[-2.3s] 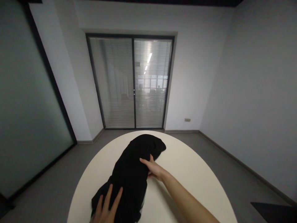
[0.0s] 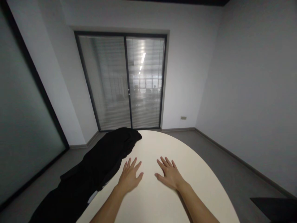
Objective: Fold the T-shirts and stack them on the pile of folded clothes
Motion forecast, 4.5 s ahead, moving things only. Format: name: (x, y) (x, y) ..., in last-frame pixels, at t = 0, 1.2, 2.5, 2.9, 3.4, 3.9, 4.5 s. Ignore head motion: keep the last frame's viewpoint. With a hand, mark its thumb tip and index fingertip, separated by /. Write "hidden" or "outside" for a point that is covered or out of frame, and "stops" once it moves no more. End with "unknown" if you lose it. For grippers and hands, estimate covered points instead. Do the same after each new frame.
black T-shirt with pink lettering: hidden hidden (102, 186) (110, 185) (110, 184) (115, 185) (118, 186)
left hand: (142, 173)/(141, 162) (123, 163)/(119, 154) (133, 169)/(136, 161) (158, 200)/(165, 202) (149, 185)/(152, 175) (148, 192)/(147, 176) (156, 201)/(152, 183)

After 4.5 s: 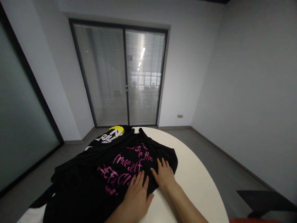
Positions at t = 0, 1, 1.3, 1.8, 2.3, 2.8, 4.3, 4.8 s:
black T-shirt with pink lettering: (114, 180) (119, 182) (120, 181) (125, 184) (121, 181) (119, 180) (119, 179) (127, 185)
left hand: (151, 193)/(148, 176) (159, 219)/(162, 214) (153, 219)/(158, 214) outside/(170, 219) (149, 187)/(154, 181) (143, 167)/(142, 173) (148, 193)/(151, 190) unknown
right hand: (153, 168)/(158, 159) (167, 161)/(170, 156) (172, 158)/(170, 156) (170, 157)/(177, 147) (169, 164)/(172, 147) (147, 192)/(139, 176) (167, 155)/(169, 160) (172, 154)/(174, 155)

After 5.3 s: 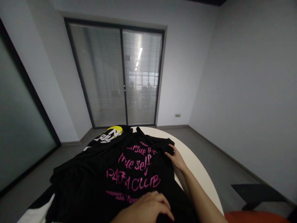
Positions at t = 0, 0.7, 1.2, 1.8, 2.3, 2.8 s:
black T-shirt with pink lettering: (128, 185) (127, 185) (128, 185) (128, 185) (136, 181) (137, 182)
right hand: (166, 153)/(168, 144) (167, 148)/(167, 148) (169, 148)/(169, 148) (168, 152)/(167, 146) (172, 145)/(172, 136) (173, 149)/(177, 142)

